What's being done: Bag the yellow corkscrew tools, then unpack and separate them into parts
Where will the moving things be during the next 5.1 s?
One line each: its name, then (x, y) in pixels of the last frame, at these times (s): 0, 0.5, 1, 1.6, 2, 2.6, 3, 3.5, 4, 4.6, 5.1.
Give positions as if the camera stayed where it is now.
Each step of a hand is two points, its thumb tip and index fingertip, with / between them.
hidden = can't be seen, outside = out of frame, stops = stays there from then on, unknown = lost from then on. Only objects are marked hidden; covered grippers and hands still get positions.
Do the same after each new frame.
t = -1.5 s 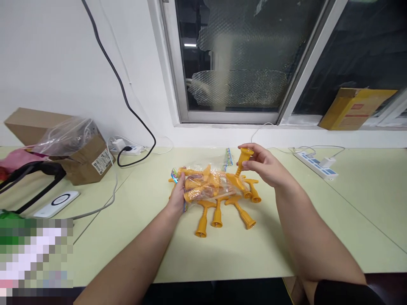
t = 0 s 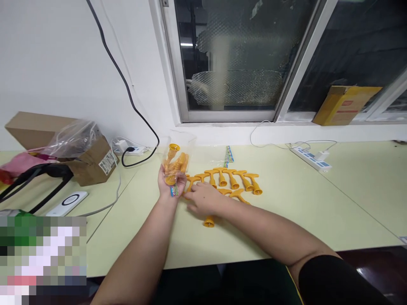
clear plastic bag filled with yellow corkscrews: (176, 163) (166, 160) (184, 163) (206, 175) (209, 178) (209, 179) (211, 180) (211, 180) (215, 182) stops
yellow corkscrew: (180, 186) (179, 187) (234, 159) (241, 171) (241, 176) (236, 172) (235, 180) (234, 179) (228, 179) (225, 179) (222, 181)
left hand: (164, 163)/(174, 161) (149, 160)/(162, 155) (171, 162)/(179, 163) (197, 168)/(196, 165) (202, 170)/(198, 166) (203, 169)/(199, 169) (201, 169)/(198, 167) (199, 167)/(196, 166) (203, 169)/(208, 172) (216, 182)/(214, 175) (210, 183)/(211, 175)
right hand: (189, 209)/(187, 199) (175, 199)/(178, 195) (240, 159)/(239, 158) (249, 167)/(250, 168) (248, 170)/(249, 173) (247, 174)/(242, 171) (242, 184)/(238, 179) (240, 183)/(242, 177) (235, 179)/(230, 175) (231, 184)/(228, 174) (236, 183)/(234, 173)

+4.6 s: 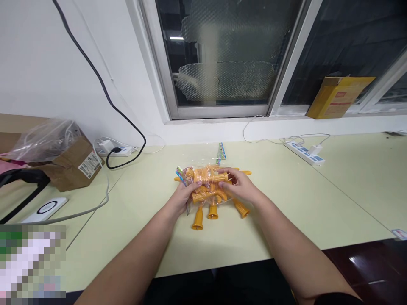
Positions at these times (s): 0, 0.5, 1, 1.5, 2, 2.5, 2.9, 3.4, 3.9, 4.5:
clear plastic bag filled with yellow corkscrews: (205, 184) (204, 183) (204, 185) (203, 186) (200, 178) (207, 169) (208, 170) (214, 165) (217, 171) (214, 189)
left hand: (203, 183)/(203, 175) (197, 183)/(199, 175) (199, 179)/(199, 172) (200, 181)/(201, 175) (191, 176)/(198, 172) (195, 178)/(185, 167) (190, 177)/(186, 174) (208, 177)/(202, 157) (199, 162)/(195, 167) (195, 174)/(192, 177)
right hand: (220, 184)/(218, 173) (225, 183)/(223, 172) (226, 180)/(226, 174) (222, 178)/(221, 171) (213, 180)/(211, 179) (226, 166)/(226, 156) (229, 159)/(226, 161) (238, 140)/(233, 141) (237, 141)/(235, 143) (240, 152)/(242, 163)

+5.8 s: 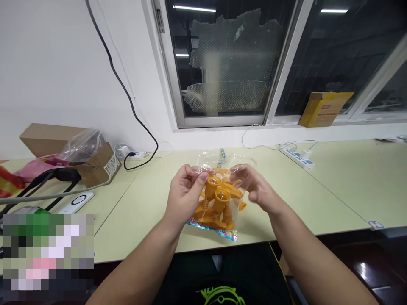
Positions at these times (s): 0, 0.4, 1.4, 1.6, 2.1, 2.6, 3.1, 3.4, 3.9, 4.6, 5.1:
clear plastic bag filled with yellow corkscrews: (216, 202) (253, 227) (299, 172) stops
clear plastic bag with colorful header: (207, 156) (207, 156) (207, 156) (207, 156) (207, 156) (207, 156) (207, 156) (207, 156) (207, 156) (203, 157) (214, 165)
left hand: (208, 175)/(198, 180) (209, 198)/(202, 192) (183, 227)/(182, 228) (183, 226)/(182, 217) (179, 187)/(179, 181) (182, 171)/(180, 167) (187, 168)/(190, 167) (188, 168)/(193, 166) (188, 167)/(190, 166) (185, 162)/(189, 157) (209, 177)/(216, 175)
right hand: (244, 195)/(233, 174) (259, 189)/(255, 194) (302, 192)/(312, 186) (290, 204)/(300, 194) (259, 187)/(257, 180) (250, 169)/(248, 167) (243, 165)/(238, 166) (243, 165)/(239, 165) (243, 166)/(241, 163) (248, 163)/(247, 163) (229, 171)/(227, 160)

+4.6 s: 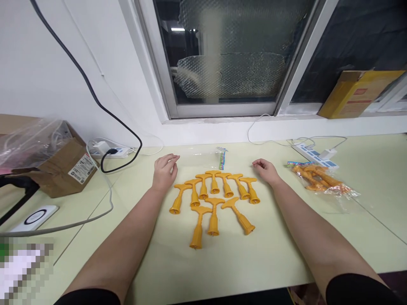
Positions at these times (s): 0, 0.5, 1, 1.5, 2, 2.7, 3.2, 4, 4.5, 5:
clear plastic bag with colorful header: (199, 158) (212, 174) (218, 173) (216, 167) (210, 177) (210, 176) (224, 184) (225, 186) (223, 189) (216, 190)
left hand: (175, 165)/(181, 158) (206, 194)/(216, 193) (212, 205)/(219, 200) (204, 197)/(206, 187) (198, 192)/(202, 191) (220, 211)/(218, 215) (230, 224)/(231, 220) unknown
right hand: (255, 166)/(254, 165) (234, 184)/(231, 168) (224, 193)/(220, 190) (230, 191)/(228, 184) (233, 188)/(231, 184) (219, 208)/(209, 193) (219, 204)/(228, 171) (219, 206)/(221, 181) (215, 203)/(225, 172) (212, 216)/(213, 183)

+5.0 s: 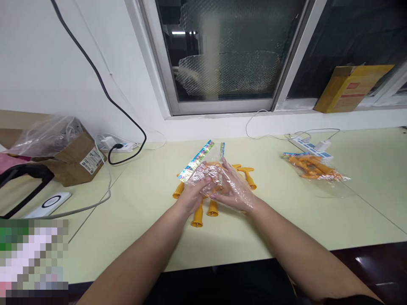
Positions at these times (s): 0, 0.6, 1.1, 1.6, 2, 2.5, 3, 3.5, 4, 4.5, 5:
clear plastic bag with colorful header: (215, 176) (201, 167) (201, 164) (184, 162) (182, 162) (182, 161) (182, 162) (183, 161) (183, 162) stops
bunch of three yellow corkscrews: (215, 208) (215, 208) (215, 208) (215, 208) (209, 208) (208, 209) (209, 220) (212, 220) (219, 227) (226, 221) (218, 224)
left hand: (211, 177)/(207, 163) (190, 165)/(192, 160) (185, 164)/(188, 160) (173, 161)/(176, 157) (169, 162)/(173, 161) (169, 162)/(174, 161) (168, 163)/(174, 162) stops
right hand: (211, 197)/(211, 167) (215, 197)/(216, 168) (230, 182)/(227, 171) (231, 193)/(229, 189) (217, 217)/(214, 202) (203, 216)/(203, 206) (219, 214)/(210, 203) (242, 227)/(211, 220) (236, 251)/(217, 221) (221, 239)/(227, 216) (240, 269)/(225, 233)

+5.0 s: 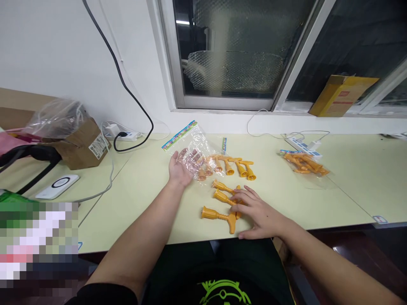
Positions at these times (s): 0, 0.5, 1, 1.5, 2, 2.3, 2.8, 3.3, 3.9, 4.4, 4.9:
clear plastic bag with colorful header: (194, 152) (196, 153) (198, 156) (197, 157) (194, 152) (195, 154) (203, 153) (201, 156) (199, 152) stops
bunch of three yellow corkscrews: (225, 202) (226, 204) (231, 212) (238, 219) (250, 190) (237, 182) (225, 173) (222, 169) (218, 170) stops
left hand: (178, 151)/(186, 151) (180, 151)/(187, 152) (181, 152)/(188, 152) (180, 152)/(188, 152) (176, 152)/(184, 151) (178, 153)/(186, 151) (196, 155)/(200, 151) (197, 155)/(199, 148) (210, 161)/(212, 157) (207, 161)/(206, 153) (205, 159)/(206, 153)
right hand: (242, 240)/(229, 213) (235, 236)/(225, 215) (231, 242)/(230, 225) (244, 238)/(241, 231) (263, 184)/(264, 199) (251, 176)/(250, 188) (236, 167)/(236, 178) (235, 163)/(234, 171) (222, 163)/(218, 166) (220, 166)/(216, 167) (225, 168)/(223, 168)

